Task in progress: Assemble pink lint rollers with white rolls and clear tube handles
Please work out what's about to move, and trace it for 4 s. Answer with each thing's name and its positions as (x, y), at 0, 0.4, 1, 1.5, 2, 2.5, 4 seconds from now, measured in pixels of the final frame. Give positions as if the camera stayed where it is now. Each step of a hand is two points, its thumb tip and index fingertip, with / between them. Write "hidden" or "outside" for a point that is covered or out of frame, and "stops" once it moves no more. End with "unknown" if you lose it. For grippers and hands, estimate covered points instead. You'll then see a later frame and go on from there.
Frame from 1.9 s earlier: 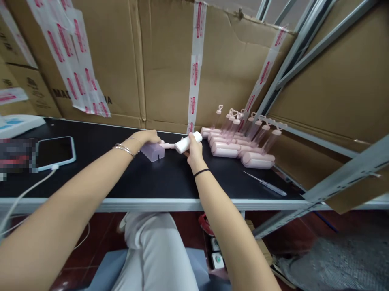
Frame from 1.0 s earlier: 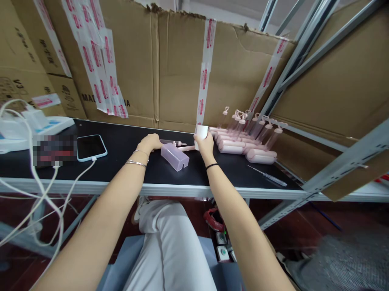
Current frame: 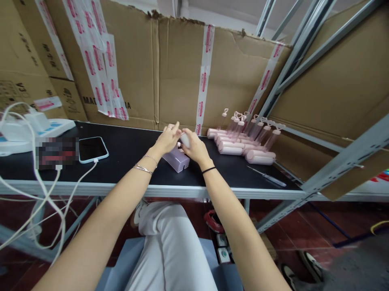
white lint roll: (185, 140) (194, 139) (205, 138) (202, 141) (199, 140) (203, 139) (205, 131)
pink roller bracket: (187, 139) (187, 139) (191, 150) (191, 129) (194, 127) (197, 129) (198, 126)
left hand: (180, 129)/(178, 123) (164, 121)/(166, 124) (189, 157)/(185, 153) (184, 140)/(184, 133) (187, 141)/(190, 132) (196, 140)/(196, 129) (197, 137)/(202, 134)
right hand: (183, 144)/(182, 129) (190, 140)/(192, 129) (202, 132)/(208, 127) (203, 129)/(206, 130) (199, 129)/(205, 125) (206, 128)/(208, 124) (204, 127)/(212, 126)

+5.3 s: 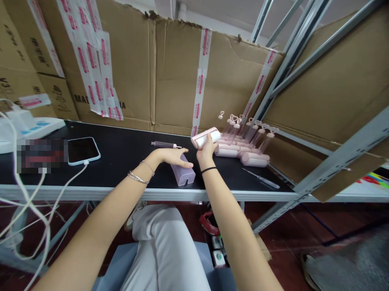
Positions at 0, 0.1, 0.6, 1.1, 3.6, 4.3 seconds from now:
white lint roll: (207, 139) (208, 143) (205, 140) (197, 141) (150, 130) (165, 132)
pink roller bracket: (204, 133) (207, 137) (205, 136) (200, 145) (155, 126) (172, 130)
translucent purple roller cover: (183, 171) (183, 171) (181, 162) hidden (146, 130) (163, 132)
clear tube handle: (165, 145) (165, 145) (165, 145) (165, 145) (170, 149) (193, 126)
left hand: (193, 164)/(190, 150) (189, 164)/(185, 153) (191, 156)/(185, 147) unknown
right hand: (210, 134)/(214, 135) (210, 136)/(213, 137) (215, 137)/(211, 133) (207, 132)/(200, 135) (174, 152)/(176, 150) (205, 128)/(206, 134)

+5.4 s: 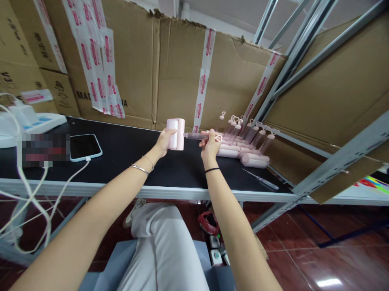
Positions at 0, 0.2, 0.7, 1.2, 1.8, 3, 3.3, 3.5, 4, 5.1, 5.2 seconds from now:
white lint roll: (173, 134) (173, 134) (175, 136) (176, 136) (178, 138) (231, 158) stops
pink roller bracket: (181, 134) (181, 134) (182, 136) (184, 137) (186, 138) (231, 153) stops
translucent purple roller cover: (172, 134) (172, 134) (173, 136) (175, 136) (177, 138) (230, 159) stops
clear tube handle: (199, 136) (199, 136) (200, 137) (201, 138) (203, 139) (243, 141) stops
screwdriver with clear handle: (264, 181) (264, 181) (264, 181) (264, 181) (264, 181) (264, 181) (264, 181) (262, 178) (272, 183) stops
left hand: (176, 131)/(175, 128) (176, 130)/(177, 129) (178, 131)/(178, 132) (179, 132)/(180, 133) (182, 134)/(181, 133) (188, 138)/(183, 136) (188, 139)/(186, 139) (189, 140)/(186, 139) (186, 138)/(190, 145) (185, 139)/(190, 143) (185, 142)/(190, 143)
right hand: (213, 127)/(211, 135) (212, 129)/(212, 135) (214, 129)/(213, 135) (216, 129)/(215, 136) (216, 129)/(217, 136) (235, 148)/(239, 144) (250, 171)/(250, 167) (262, 178)/(261, 179) (229, 151)/(229, 154) (196, 147)/(194, 143) (203, 154)/(207, 159)

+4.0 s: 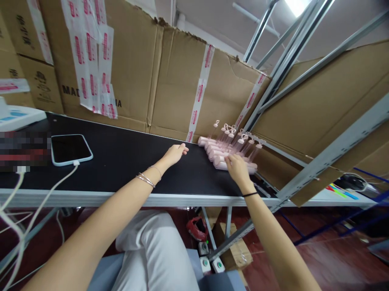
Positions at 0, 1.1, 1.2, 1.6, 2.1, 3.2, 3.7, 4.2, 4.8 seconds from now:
pink lint roller frame with tube handle: (250, 161) (250, 161) (250, 161) (250, 161) (257, 160) (182, 144) (194, 145) stops
translucent purple roller cover: (251, 171) (251, 171) (251, 171) (251, 171) (249, 168) (173, 143) (155, 133) (125, 133) (136, 133)
white lint roll: (251, 169) (251, 169) (251, 169) (251, 169) (249, 167) (174, 143) (186, 143) stops
left hand: (183, 144)/(187, 151) (182, 144)/(186, 149) (182, 147)/(186, 149) (184, 148)/(186, 148) (184, 149)/(187, 150) (178, 146)/(174, 147) (161, 140)/(151, 138) (130, 141)/(120, 131) (130, 138)/(130, 131)
right hand: (224, 158)/(223, 161) (192, 153)/(191, 148) (200, 160)/(203, 164) (254, 160)/(258, 156) (254, 157)/(258, 157) (191, 143)/(189, 147) (202, 143)/(201, 146) stops

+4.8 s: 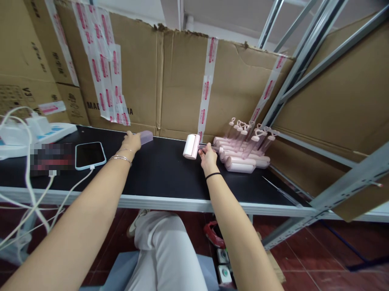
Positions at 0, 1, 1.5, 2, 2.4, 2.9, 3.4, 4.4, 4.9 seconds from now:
pink lint roller frame with tube handle: (199, 146) (194, 145) (189, 144) (187, 134) (188, 137) (187, 147) (179, 146) (182, 153) (172, 156)
white lint roll: (190, 146) (185, 144) (180, 147) (182, 142) (195, 141) (195, 150) (186, 148) (185, 149) (196, 148)
left hand: (139, 142)/(140, 136) (178, 134)/(178, 135) (185, 143)/(178, 139) (184, 139)/(175, 136) (191, 145)/(187, 146) (191, 161)/(189, 163) (181, 141)/(183, 140) (183, 142)/(187, 141) (176, 135)/(181, 137)
right hand: (209, 143)/(208, 147) (204, 141)/(203, 143) (198, 137)/(197, 142) (187, 141)/(182, 147) (202, 140)/(198, 141) (193, 148)/(195, 149) (185, 154)/(187, 144) (179, 153)/(181, 143) (190, 142)/(196, 136)

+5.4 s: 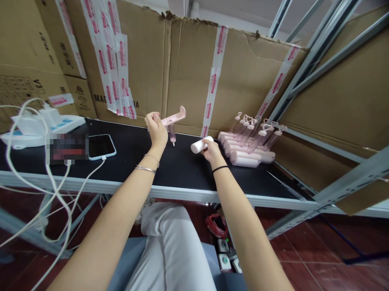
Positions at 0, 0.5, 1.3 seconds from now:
pink lint roller frame with tube handle: (171, 120) (171, 120) (182, 129)
screwdriver with clear handle: (291, 189) (291, 189) (281, 183)
left hand: (154, 114)/(158, 115) (146, 115)/(154, 115) (165, 113)/(172, 118)
right hand: (202, 139)/(209, 139) (203, 137)/(206, 140) (278, 181)/(283, 182)

